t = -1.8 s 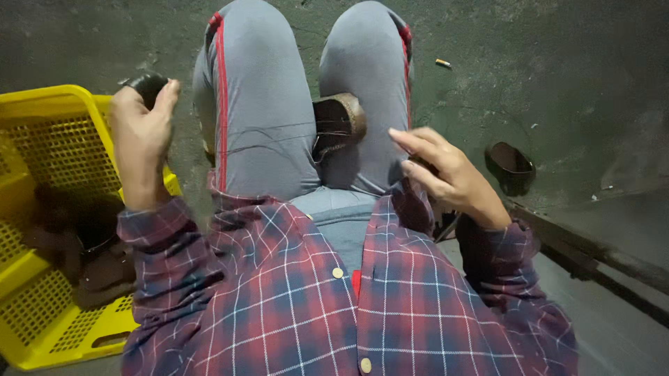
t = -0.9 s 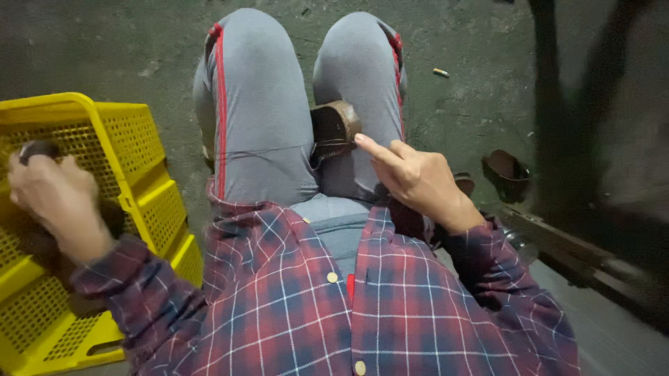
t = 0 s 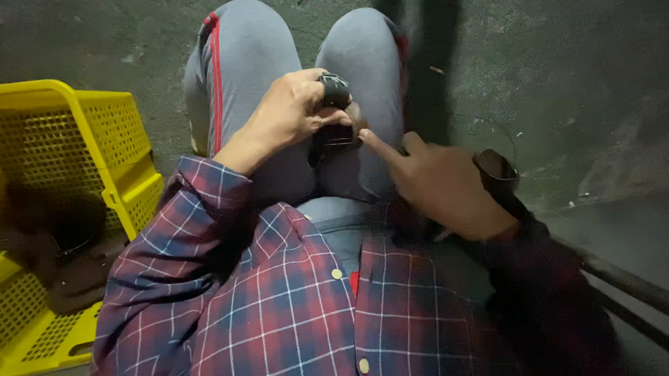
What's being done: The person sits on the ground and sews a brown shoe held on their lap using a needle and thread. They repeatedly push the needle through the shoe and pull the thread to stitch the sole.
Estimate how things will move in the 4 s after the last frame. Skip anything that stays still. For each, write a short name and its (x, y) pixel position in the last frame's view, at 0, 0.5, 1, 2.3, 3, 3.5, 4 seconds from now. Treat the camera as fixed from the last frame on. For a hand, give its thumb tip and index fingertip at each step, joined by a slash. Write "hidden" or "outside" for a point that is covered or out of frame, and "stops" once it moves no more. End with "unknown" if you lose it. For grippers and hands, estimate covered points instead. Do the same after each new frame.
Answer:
wooden-handled stitching awl: (395, 153) (391, 151) (390, 153) (412, 170) (378, 184) (409, 167) (446, 120)
dark sewing thread: (337, 140) (292, 149) (245, 158) (240, 159) (252, 162) (253, 149) (259, 131)
left hand: (345, 117)/(346, 99) (354, 118)/(333, 114) (328, 156)/(319, 166) (323, 142)/(314, 133) (346, 158)/(338, 168) (330, 146)/(334, 162) (327, 139)/(331, 126)
right hand: (400, 157)/(366, 137) (395, 155)/(363, 142) (389, 163)/(362, 144) (412, 181)/(391, 154) (356, 187)/(354, 175) (413, 150)/(397, 146) (438, 138)/(447, 99)

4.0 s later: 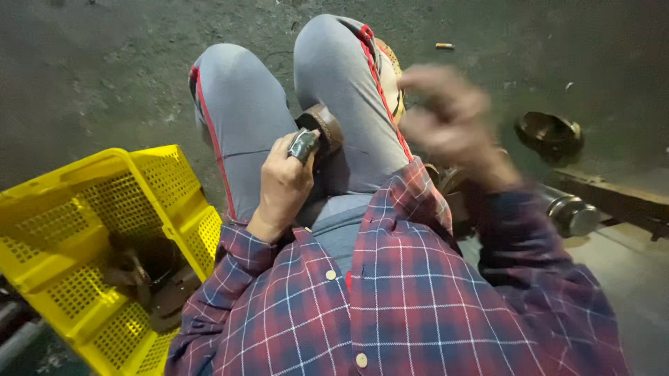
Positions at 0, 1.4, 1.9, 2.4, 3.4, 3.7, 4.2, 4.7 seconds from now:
brown leather shoe: (323, 131) (323, 131) (323, 131) (328, 145) (335, 143) (317, 142) (328, 143) (326, 144)
wooden-handled stitching awl: (420, 102) (375, 148) (370, 149) (379, 148) (379, 153) (378, 154) (374, 156) (404, 160)
dark sewing thread: (246, 155) (260, 171) (311, 154) (234, 164) hidden hidden (248, 169) (242, 167)
left hand: (313, 147)/(313, 135) (132, 156)/(151, 147) (285, 133)/(278, 123) (337, 130)/(317, 125) (325, 171)/(318, 172) (332, 188)/(335, 183) (331, 173)/(326, 154) (317, 166)/(303, 160)
right hand: (420, 121)/(413, 81) (370, 154)/(344, 133) (371, 148)/(343, 141) (391, 153)/(347, 141) (380, 161)/(362, 153) (380, 159)/(351, 149) (384, 165)/(349, 156) (401, 180)/(380, 152)

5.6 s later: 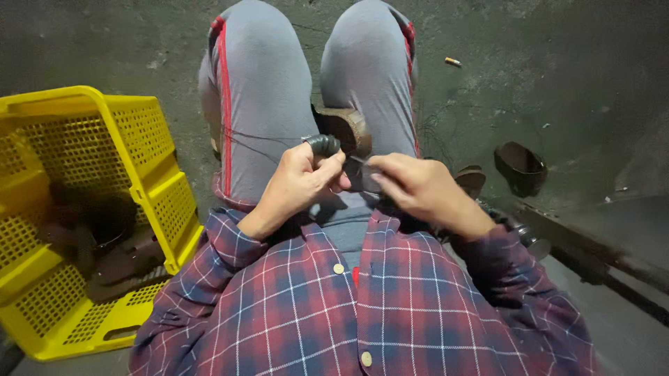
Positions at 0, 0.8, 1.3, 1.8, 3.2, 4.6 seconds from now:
brown leather shoe: (345, 128) (345, 128) (345, 128) (345, 128) (344, 135) (334, 142)
wooden-handled stitching awl: (374, 167) (395, 151) (382, 133) (404, 125) (393, 147) hidden
dark sewing thread: (261, 141) (253, 140) (349, 128) (254, 109) (345, 144) hidden
left hand: (342, 159)/(344, 172) (338, 153)/(335, 152) outside/(346, 12) (310, 166)/(320, 169) (358, 130)/(328, 124) (317, 149)/(312, 129)
right hand: (387, 177)/(372, 162) (376, 154)/(378, 146) (358, 150)/(365, 153) (396, 135)/(380, 115) (400, 163)/(365, 142) (409, 168)/(368, 143)

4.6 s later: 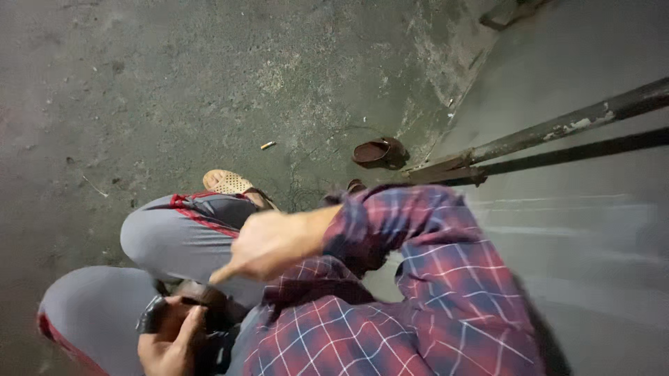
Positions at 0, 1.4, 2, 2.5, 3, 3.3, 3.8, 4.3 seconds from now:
brown leather shoe: (199, 298) (162, 302) (162, 302) (162, 302) (162, 302) (162, 302) (162, 302) (181, 300)
wooden-handled stitching awl: hidden (242, 272) (231, 297) (224, 286) (230, 268) (233, 258) (210, 259) (213, 266)
dark sewing thread: hidden (124, 374) (130, 368) (126, 366) (185, 290) (133, 363) (165, 286) (146, 312)
left hand: (198, 311)/(180, 302) (199, 299)/(213, 305) (223, 298)/(226, 304) (191, 302)/(204, 300) (167, 322)/(162, 310) (199, 308)/(200, 296) (72, 250)/(83, 263) (50, 265)/(74, 259)
right hand: (255, 267)/(214, 280) (228, 289)/(220, 288) (239, 307)/(230, 311) (232, 286)/(218, 287) (280, 119)/(263, 113) (227, 268)/(209, 261) (205, 286)/(213, 286) (205, 291)/(190, 277)

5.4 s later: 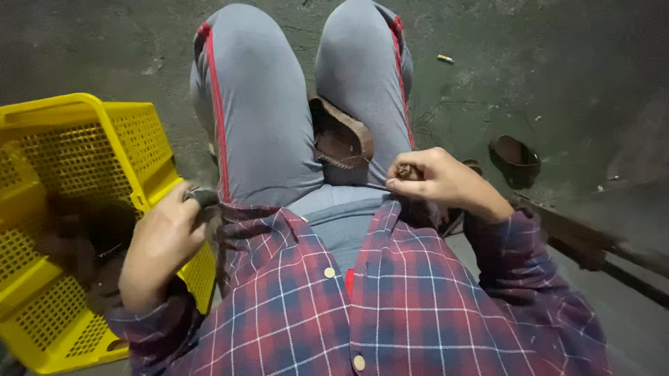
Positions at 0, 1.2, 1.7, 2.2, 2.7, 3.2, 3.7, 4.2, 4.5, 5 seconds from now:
brown leather shoe: (341, 136) (337, 145) (340, 152) (333, 137) (327, 131) (327, 139) (319, 136) stops
wooden-handled stitching awl: (407, 171) (382, 163) (392, 165) (386, 158) (383, 164) (392, 168) (391, 177) (370, 186) (377, 181) (482, 118)
dark sewing thread: (282, 191) (235, 136) (241, 139) (234, 145) (242, 161) (241, 162) (245, 161) (245, 170) stops
left hand: (208, 213)/(203, 209) (336, 143)/(322, 128) (349, 140)/(329, 132) (319, 167)/(307, 164) (338, 160)/(339, 152) (337, 166)/(334, 151) (329, 176)/(322, 173) (339, 170)/(337, 180) (332, 166)/(333, 179) (332, 170)/(331, 149)
right hand: (390, 183)/(390, 178) (382, 166)/(354, 154) (396, 176)/(362, 159) (374, 165)/(356, 156) (380, 165)/(355, 155) (401, 178)/(363, 160) (373, 182)/(368, 171) (366, 189)/(361, 173) (376, 181)/(363, 170) (482, 119)/(476, 94)

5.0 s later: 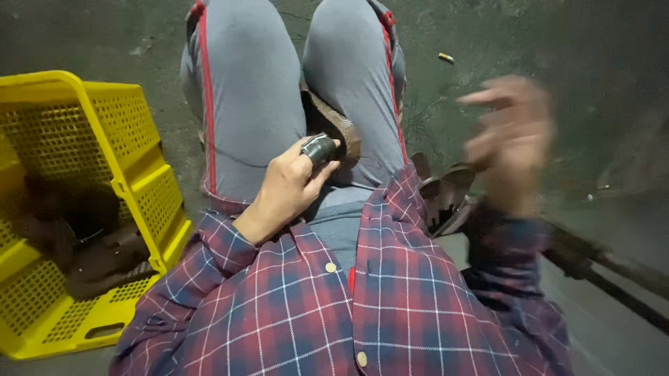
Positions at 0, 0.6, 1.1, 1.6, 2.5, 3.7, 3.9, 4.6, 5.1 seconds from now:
brown leather shoe: (332, 127) (332, 127) (332, 127) (332, 127) (343, 136) (334, 134) stops
wooden-handled stitching awl: (491, 123) (390, 159) (388, 157) (393, 173) (404, 169) (387, 176) (385, 176) (403, 185) (387, 198)
dark sewing thread: (243, 163) (340, 157) (346, 132) (257, 168) (250, 162) (245, 158) (248, 161) (244, 161) (251, 154)
left hand: (334, 166)/(335, 145) (296, 97)/(304, 116) (338, 36)/(341, 54) (97, 121)/(104, 114) (359, 176)/(353, 134) (336, 171)/(335, 168) (340, 184)/(331, 176) (331, 185)/(325, 176) (355, 181)/(348, 194)
right hand: (491, 124)/(487, 98) (363, 175)/(368, 179) (360, 172)/(365, 178) (384, 184)/(367, 157) (402, 179)/(369, 162) (386, 183)/(365, 167) (386, 184)/(361, 168) (380, 188)/(377, 180) (361, 200)/(359, 196)

